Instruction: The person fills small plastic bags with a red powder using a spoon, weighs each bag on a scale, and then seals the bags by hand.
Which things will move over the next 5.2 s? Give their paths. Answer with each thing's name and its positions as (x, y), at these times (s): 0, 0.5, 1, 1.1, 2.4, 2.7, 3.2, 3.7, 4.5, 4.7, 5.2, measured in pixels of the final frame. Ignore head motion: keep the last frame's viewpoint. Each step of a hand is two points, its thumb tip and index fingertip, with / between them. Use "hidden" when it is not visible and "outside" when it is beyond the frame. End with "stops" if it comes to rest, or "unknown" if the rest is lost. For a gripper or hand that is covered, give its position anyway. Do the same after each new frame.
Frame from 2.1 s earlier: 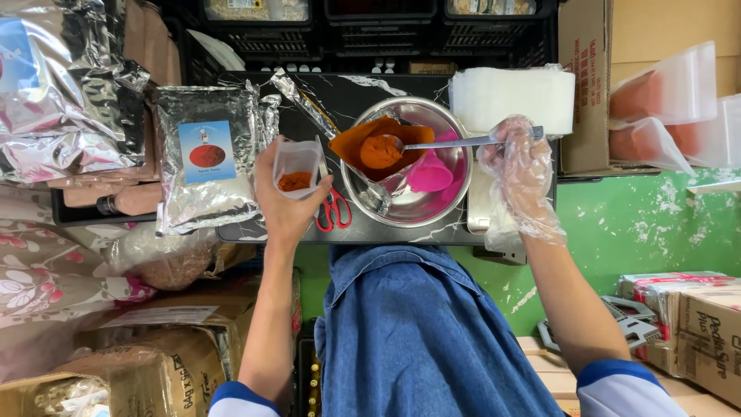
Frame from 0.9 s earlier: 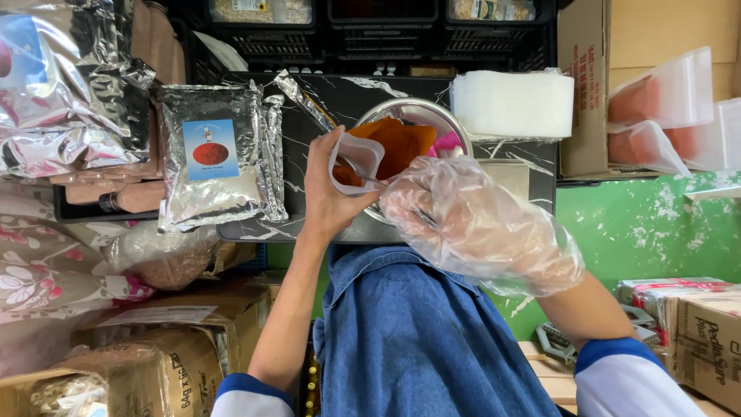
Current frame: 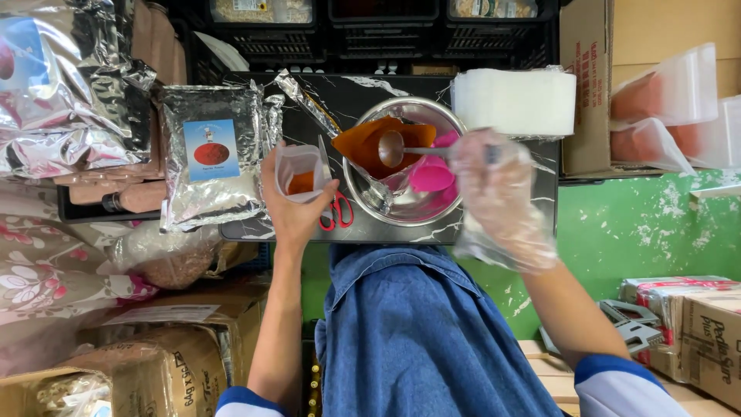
small clear plastic bag of red powder: (300, 174) (291, 174) (302, 167) (303, 167) (364, 163) (360, 165) (345, 162) (291, 165) (293, 166) (295, 166) (309, 162)
long-handled metal spoon: (434, 151) (417, 155) (450, 150) (450, 150) (392, 185) (391, 186) (509, 129) (425, 157) (462, 149) (460, 150) (479, 144)
left hand: (342, 183)/(284, 143) (334, 182)/(275, 144) (343, 179)/(288, 135) (343, 178)/(289, 135) (390, 185)/(348, 129) (385, 184)/(341, 133) (377, 176)/(331, 132) (314, 165)/(266, 121) (330, 172)/(283, 126) (333, 174)/(285, 127) (343, 179)/(300, 131)
right hand: (470, 172)/(474, 187) (453, 141)/(442, 161) (518, 135)/(501, 151) (522, 135)/(504, 150) (468, 144)/(460, 149) (440, 180)/(439, 163) (561, 136)/(621, 100) (500, 126)/(484, 126) (525, 132)/(507, 150) (526, 131)/(508, 149) (557, 130)/(540, 147)

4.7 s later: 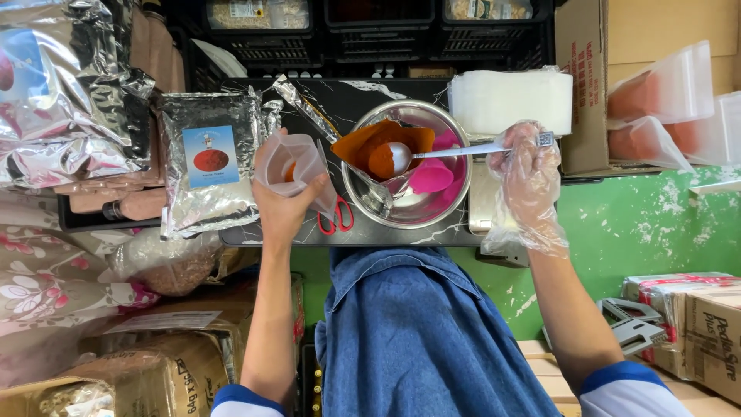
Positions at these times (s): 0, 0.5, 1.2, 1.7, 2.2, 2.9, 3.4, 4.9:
small clear plastic bag of red powder: (294, 169) (308, 165) (363, 165) (360, 171) (328, 170) (313, 191) (490, 238) (545, 192)
long-handled metal spoon: (459, 151) (478, 143) (413, 201) (421, 190) (510, 152) (409, 180) hidden hidden
left hand: (332, 176)/(283, 130) (342, 181)/(299, 134) (390, 182)/(345, 132) (385, 188)/(341, 140) (359, 183)/(312, 142) (353, 217)/(315, 153) (507, 282)/(511, 212) (552, 247)/(533, 150)
right hand: (524, 130)/(506, 148) (555, 129)/(538, 146) (492, 179)/(474, 183) (455, 189)/(440, 200) (554, 155)/(634, 172) (442, 177)/(417, 166) (567, 182)/(537, 185) (631, 197)/(618, 191)

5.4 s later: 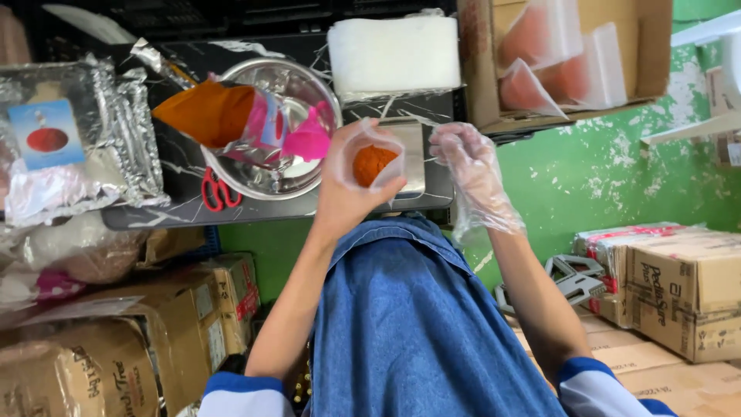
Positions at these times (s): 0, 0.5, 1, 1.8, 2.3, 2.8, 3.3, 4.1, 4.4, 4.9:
small clear plastic bag of red powder: (373, 161) (29, 213) (48, 161) (159, 130) (165, 130) (150, 130) (153, 198) (399, 152) stops
long-handled metal spoon: hidden hidden (259, 126) (246, 118) (123, 165) (151, 119) hidden hidden hidden hidden
left hand: (412, 183)/(374, 118) (83, 215)/outside (105, 172)/(48, 121) (184, 150)/(133, 98) (200, 146)/(126, 93) (187, 144)/(111, 95) (177, 243)/(178, 159) (418, 186)/(396, 110) (408, 207)/(356, 105) (360, 175)/(317, 115)
right hand: (443, 137)/(435, 131) (210, 150)/(220, 150) (293, 121)/(287, 131) (310, 106)/(299, 132) (162, 191)/(166, 200) (181, 147)/(179, 158) (225, 184)/(212, 155) (483, 165)/(480, 162) (491, 156)/(497, 147) (504, 142)/(508, 124)

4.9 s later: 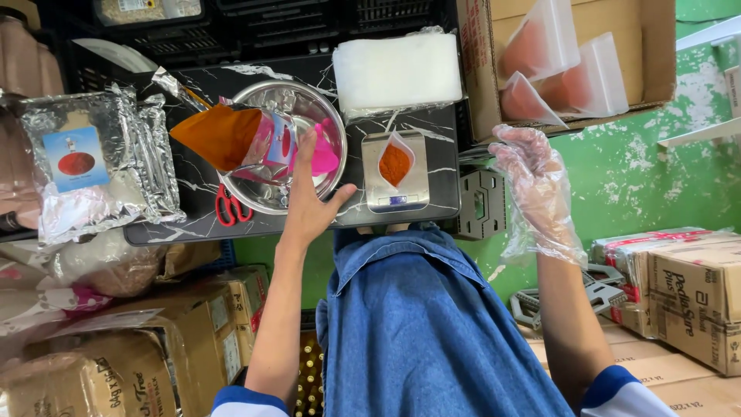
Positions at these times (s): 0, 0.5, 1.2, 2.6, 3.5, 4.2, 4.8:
small clear plastic bag of red powder: (395, 162) (395, 162) (174, 252) (153, 161) (188, 152) (161, 162) (145, 164)
long-handled metal spoon: hidden hidden hidden (273, 141) (176, 189) (277, 150) (268, 143)
left hand: (360, 188)/(316, 132) (415, 217)/(378, 120) (231, 270)/(137, 184) (190, 172)/(130, 126) (228, 163)/(148, 119) (206, 164)/(124, 131) (188, 163)/(105, 135)
right hand: (499, 152)/(503, 134) (489, 157)/(491, 142) (285, 183)/(289, 149) (323, 137)/(317, 155) (217, 220)/(209, 215) (333, 178)/(332, 163) (307, 142)/(304, 145)

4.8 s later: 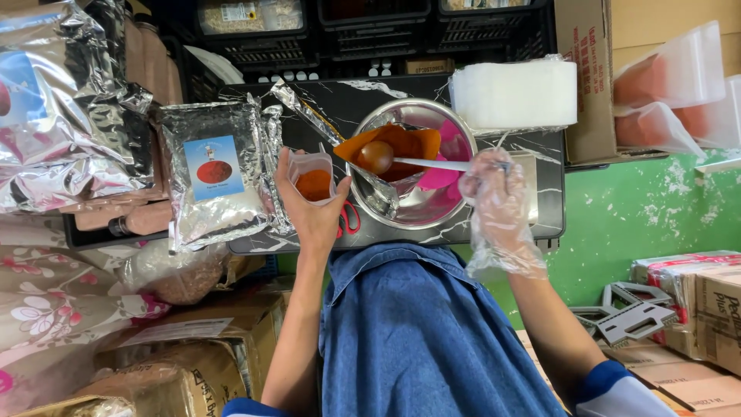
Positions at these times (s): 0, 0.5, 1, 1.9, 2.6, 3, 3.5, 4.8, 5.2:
small clear plastic bag of red powder: (311, 178) (321, 176) (339, 175) (329, 181) (523, 216) (544, 194) (543, 195) (501, 236) (328, 229)
long-handled metal spoon: (438, 163) (427, 163) (478, 166) (482, 178) hidden hidden hidden hidden (429, 166)
left hand: (352, 179)/(283, 149) (360, 179)/(295, 147) (371, 185)/(315, 144) (364, 187)/(308, 151) (552, 250)/(534, 184) (568, 232)/(550, 159) (508, 231)/(514, 161) (541, 265)/(502, 195) (365, 241)/(324, 193)
right hand: (480, 164)/(482, 167) (494, 160)/(482, 169) (535, 176)/(533, 192) (549, 204)/(556, 226) (634, 166)/(617, 168) (655, 195)/(641, 195) (658, 190)/(650, 192) (539, 184)/(538, 161) (415, 169)/(416, 170)

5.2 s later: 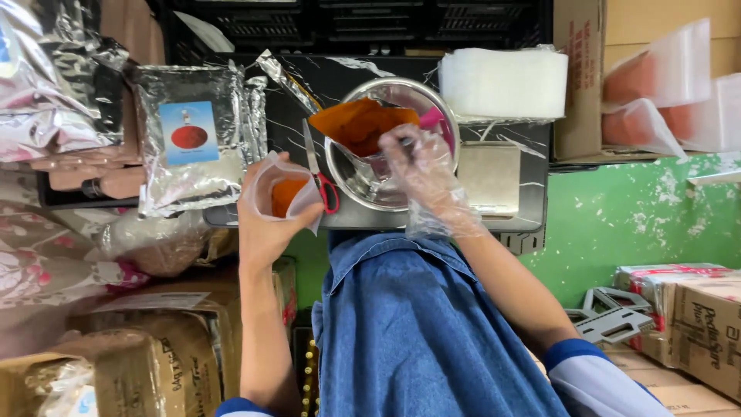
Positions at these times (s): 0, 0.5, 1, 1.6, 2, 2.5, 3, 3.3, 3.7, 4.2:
small clear plastic bag of red powder: (286, 193) (281, 156) (294, 149) (295, 154) (299, 151) (317, 149) (328, 147) (299, 146) (376, 210) (528, 186)
long-handled metal spoon: (399, 141) (412, 138) (435, 139) (439, 136) (443, 133) (435, 157) (380, 191) (479, 159) hidden hidden
left hand: (324, 208)/(286, 157) (321, 175)/(275, 120) (332, 170)/(290, 114) (332, 175)/(288, 123) (334, 174)/(292, 122) (348, 163)/(300, 117) (360, 155)/(301, 114) (342, 150)/(271, 113) (404, 257)/(400, 179) (547, 210)/(541, 143)
right hand: (385, 143)/(386, 145) (464, 145)/(445, 153) (507, 144)/(477, 157) (508, 135)/(484, 153) (516, 131)/(494, 148) (557, 202)/(528, 184) (437, 243)/(429, 235) (551, 228)/(576, 195) (432, 173)/(423, 158) (539, 202)/(535, 182)

